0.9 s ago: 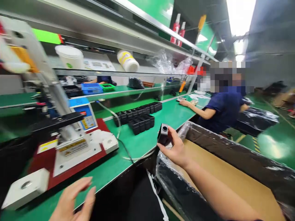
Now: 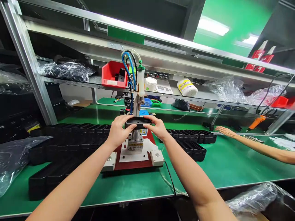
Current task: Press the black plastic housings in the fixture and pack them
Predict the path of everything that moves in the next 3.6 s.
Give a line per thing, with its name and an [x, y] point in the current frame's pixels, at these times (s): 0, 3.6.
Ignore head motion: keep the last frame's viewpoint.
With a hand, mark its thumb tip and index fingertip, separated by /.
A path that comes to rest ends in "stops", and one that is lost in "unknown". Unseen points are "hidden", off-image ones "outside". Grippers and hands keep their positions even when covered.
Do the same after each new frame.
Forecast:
right hand: [143, 126]/[142, 119] outside/[156, 191]

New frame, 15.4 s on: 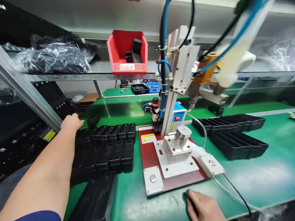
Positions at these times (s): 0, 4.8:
left hand: [85, 120]/[78, 116] outside/[147, 210]

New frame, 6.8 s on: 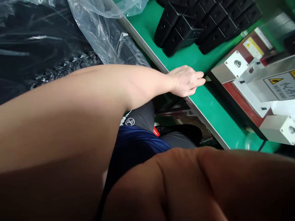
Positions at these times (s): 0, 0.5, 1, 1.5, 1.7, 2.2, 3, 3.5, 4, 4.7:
left hand: [197, 84]/[199, 83] [198, 89]/[194, 87] [205, 89]/[201, 91] [204, 89]/[201, 92] [204, 89]/[202, 92] [206, 90]/[204, 92] stops

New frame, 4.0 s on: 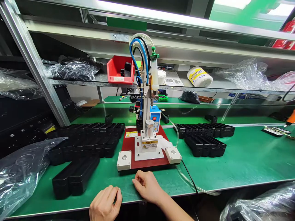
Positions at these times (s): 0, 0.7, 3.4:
right hand: [134, 181]/[136, 185] [134, 181]/[136, 185] [159, 85]/[172, 75]

